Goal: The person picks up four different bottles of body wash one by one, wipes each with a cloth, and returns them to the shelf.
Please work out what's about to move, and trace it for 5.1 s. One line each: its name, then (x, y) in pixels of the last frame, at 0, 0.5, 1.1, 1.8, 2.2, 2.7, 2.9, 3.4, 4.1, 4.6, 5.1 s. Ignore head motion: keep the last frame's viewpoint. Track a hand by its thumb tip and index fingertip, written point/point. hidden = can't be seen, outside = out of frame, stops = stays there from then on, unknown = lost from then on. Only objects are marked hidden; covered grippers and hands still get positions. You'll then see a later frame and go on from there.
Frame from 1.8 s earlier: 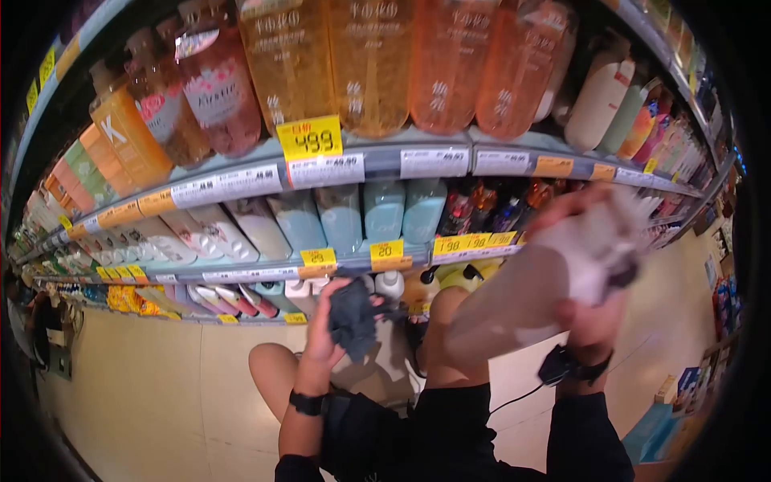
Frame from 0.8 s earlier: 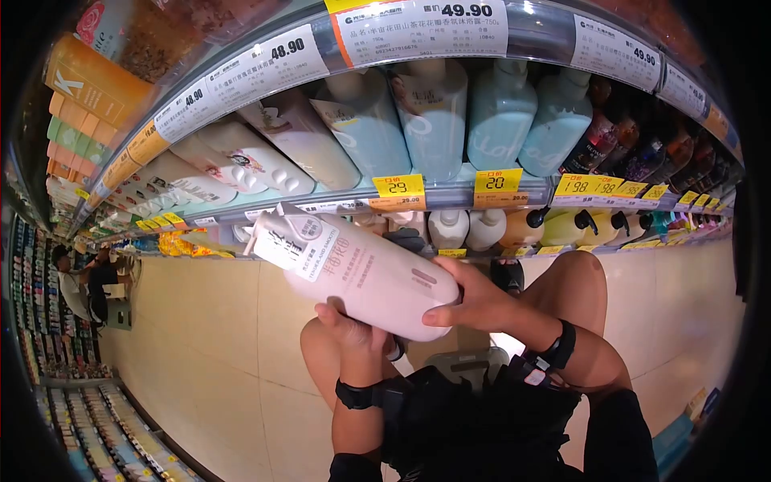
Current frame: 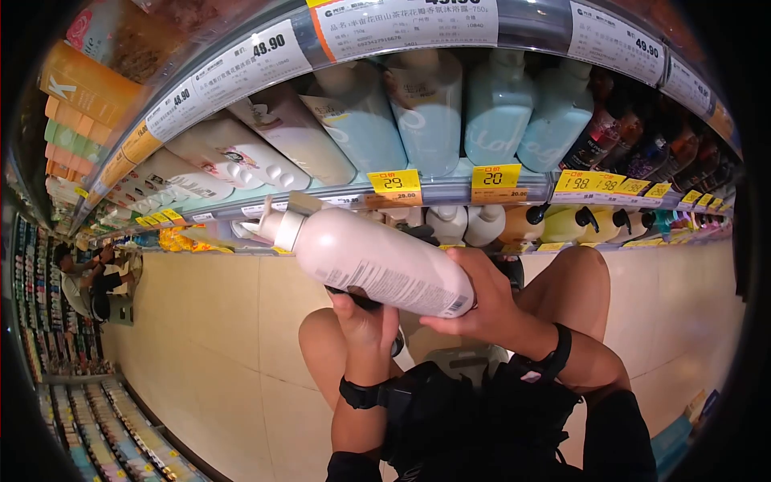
pale pink pump bottle: (371, 261) (381, 270) (392, 256) (398, 257) (401, 257) (399, 256) (402, 254) (390, 256) (407, 259) (517, 248) (551, 260)
dark gray cloth: (359, 295) hidden hidden hidden hidden hidden hidden hidden hidden (508, 331) (473, 277)
left hand: (335, 301)/(342, 238) (330, 309)/(345, 227) (350, 282)/(367, 236) (337, 277)/(363, 230) (336, 284)/(362, 233) (333, 289)/(362, 236) (336, 295)/(376, 230) (338, 293)/(376, 228) (450, 283)/(408, 219) (411, 275)/(480, 244) (450, 271)/(462, 230)
right hand: (430, 320)/(443, 256) (441, 314)/(454, 253) (437, 314)/(463, 242) (446, 309)/(461, 243) (477, 263)/(429, 279) (474, 248)/(436, 256) (480, 253)/(422, 287) (468, 294)/(457, 243) (416, 331)/(451, 245) (554, 326)/(582, 220) (639, 276)/(653, 249)

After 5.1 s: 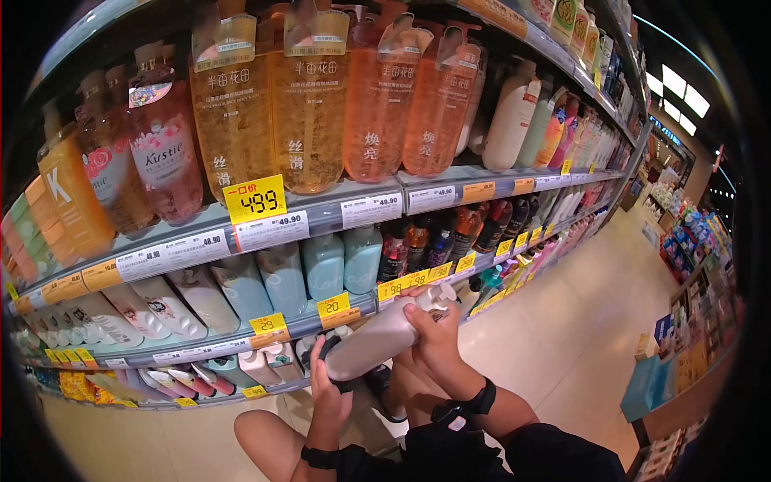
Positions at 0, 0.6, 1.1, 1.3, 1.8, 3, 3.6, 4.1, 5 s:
pale pink pump bottle: (383, 336) (510, 120) (485, 115) stops
dark gray cloth: (335, 361) (336, 371) (332, 367) (336, 366) (335, 366) (330, 364) (325, 366) (351, 365) hidden
orange papaya pump bottle with black label: (466, 231) (466, 231) (466, 231) (466, 231) (466, 231) (464, 236) (490, 229) (450, 334) (269, 393)
left hand: (319, 360)/(319, 337) (328, 368)/(323, 345) (326, 362)/(322, 342) (327, 362)/(324, 342) (325, 362)/(323, 341) (320, 361)/(318, 341) (318, 363)/(316, 343) (321, 364)/(330, 342) (284, 425)/(259, 390)
right hand: (408, 306)/(415, 292) (535, 74)/(540, 73) (491, 63)/(507, 62) (490, 62)/(515, 57) (498, 64)/(525, 61) (464, 204)/(473, 201) (513, 210)/(512, 215) (502, 276)/(486, 276) (319, 439)/(293, 370)

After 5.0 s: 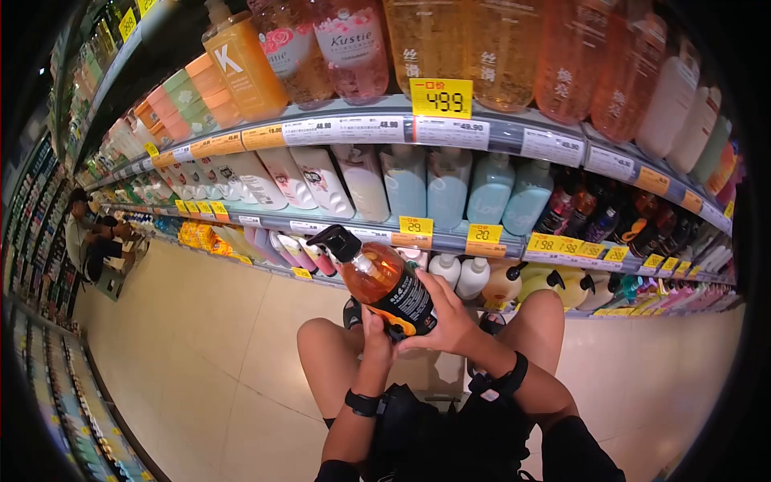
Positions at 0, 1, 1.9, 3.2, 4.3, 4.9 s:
left hand: (381, 319)/(377, 281) (351, 271)/(352, 242) (344, 262)/(358, 246) (346, 259)/(362, 247) (348, 267)/(375, 253) (341, 273)/(370, 255)
right hand: (403, 347)/(419, 272) (430, 287)/(422, 272) (423, 309)/(428, 268) (425, 303)/(429, 267) (416, 305)/(423, 266) (415, 306)/(427, 264)

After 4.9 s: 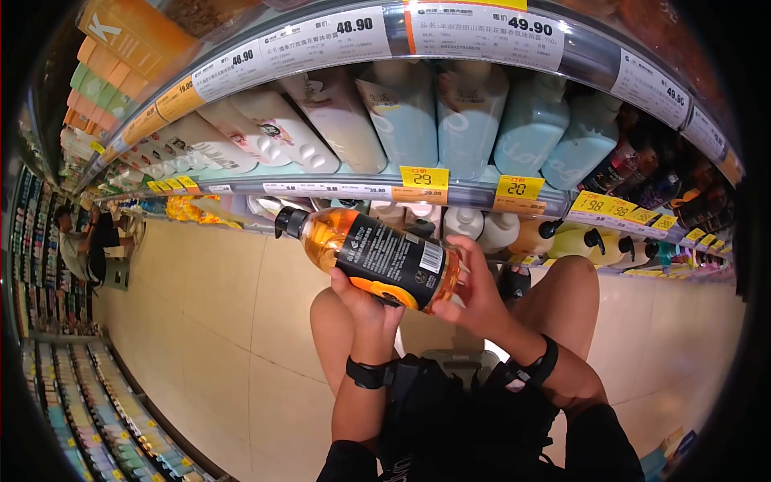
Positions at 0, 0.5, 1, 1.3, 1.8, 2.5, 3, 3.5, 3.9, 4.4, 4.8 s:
orange papaya pump bottle with black label: (379, 259) (377, 260) (374, 255) (379, 249) (378, 254) (379, 253) (378, 253) (376, 256) (378, 250) (394, 258) (393, 271)
left hand: (321, 269)/(362, 230) (319, 269)/(359, 230) (321, 260)/(363, 226) (332, 259)/(367, 225) (335, 264)/(368, 232) (337, 263)/(374, 226) (344, 266)/(378, 228) (330, 268)/(372, 228) (362, 262)/(377, 234) (356, 274)/(379, 232) (332, 290)/(350, 225)
right hand: (428, 309)/(444, 246) (427, 309)/(445, 249) (423, 310)/(430, 264) (428, 305)/(441, 247) (427, 301)/(436, 246) (425, 308)/(434, 267) (428, 306)/(438, 264) (426, 310)/(431, 266) (425, 314)/(424, 290) (438, 303)/(446, 245) (445, 307)/(447, 248)

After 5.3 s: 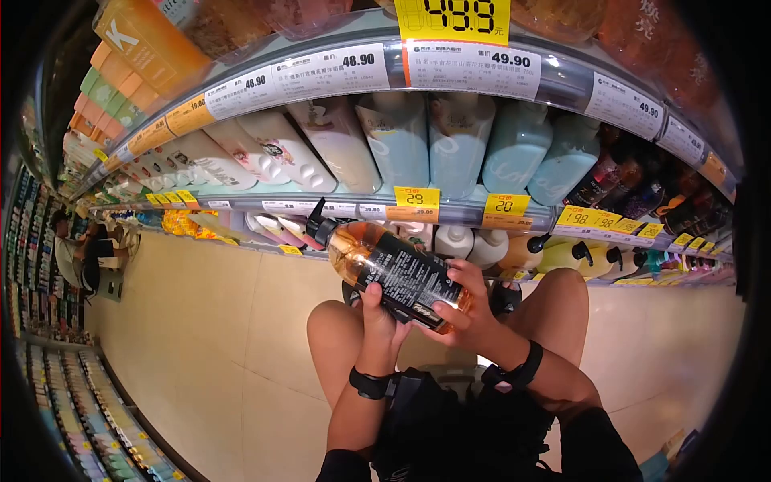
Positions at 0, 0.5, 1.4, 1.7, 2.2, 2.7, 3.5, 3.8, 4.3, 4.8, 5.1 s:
dark gray cloth: hidden (411, 265) (485, 273) (485, 315) (451, 319) (450, 319) (448, 319) (434, 320) (425, 318) (422, 312) (409, 295)
orange papaya pump bottle with black label: (393, 272) (466, 278) (536, 313) (678, 316) (699, 218) (677, 198) stops
light blue bottle with white pump: (459, 145) (459, 145) (459, 145) (459, 145) (459, 145) (459, 145) (459, 145) (459, 145) (451, 158) (465, 189) (486, 314)
left hand: (365, 285)/(388, 248) (492, 313)/(441, 252) (466, 260)/(497, 265) (461, 261)/(483, 272) (427, 271)/(450, 281) (432, 272)/(452, 282) (436, 275)/(450, 276) (423, 276)/(438, 276) (415, 276)/(429, 277) (405, 272)/(419, 269) (376, 285)/(400, 249)
right hand: (421, 324)/(434, 305) (454, 276)/(470, 259) (617, 314)/(616, 310) (715, 333)/(714, 330) (714, 210)/(717, 210) (688, 173)/(693, 169) (550, 161)/(562, 123) (467, 155)/(481, 117) (422, 140)/(453, 75) (442, 230)/(451, 212) (482, 396)/(568, 266)

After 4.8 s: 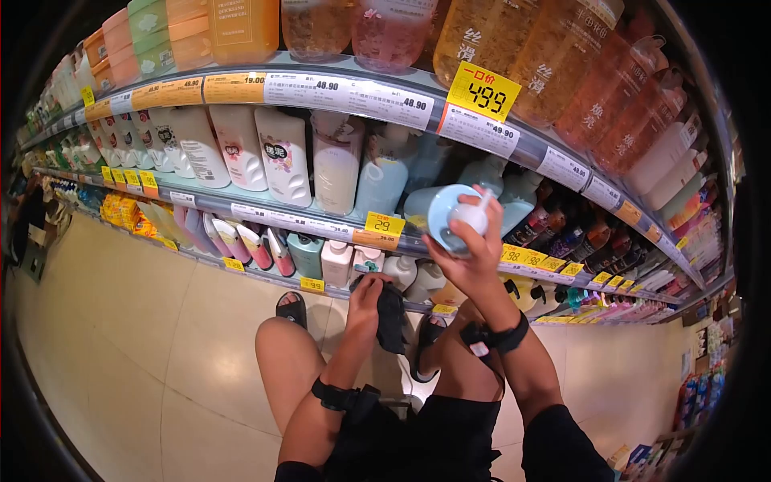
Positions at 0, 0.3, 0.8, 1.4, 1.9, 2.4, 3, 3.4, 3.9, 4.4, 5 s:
dark gray cloth: (390, 318) (394, 293) hidden hidden hidden hidden hidden hidden hidden hidden hidden
light blue bottle with white pump: (443, 214) (472, 292) (363, 282) (366, 286) (362, 289) (357, 287) (359, 293) (360, 296) (368, 298) (366, 298) (362, 299)
left hand: (378, 282)/(389, 281) (371, 280)/(386, 256) (385, 308)/(373, 266) (345, 274)/(346, 252) (347, 278)/(361, 259) (335, 273)/(346, 255) (326, 278)/(330, 252) (317, 283)/(323, 253) (331, 281)/(336, 252) (328, 281)/(343, 261) (322, 283)/(340, 262)
right hand: (431, 238)/(456, 217) (501, 322)/(545, 226) (421, 313)/(430, 277) (419, 313)/(433, 265) (412, 326)/(423, 289) (406, 320)/(420, 276) (416, 318)/(422, 285) (412, 324)/(420, 280) (412, 328)/(416, 284) (416, 326)/(417, 280) (400, 340)/(412, 301)

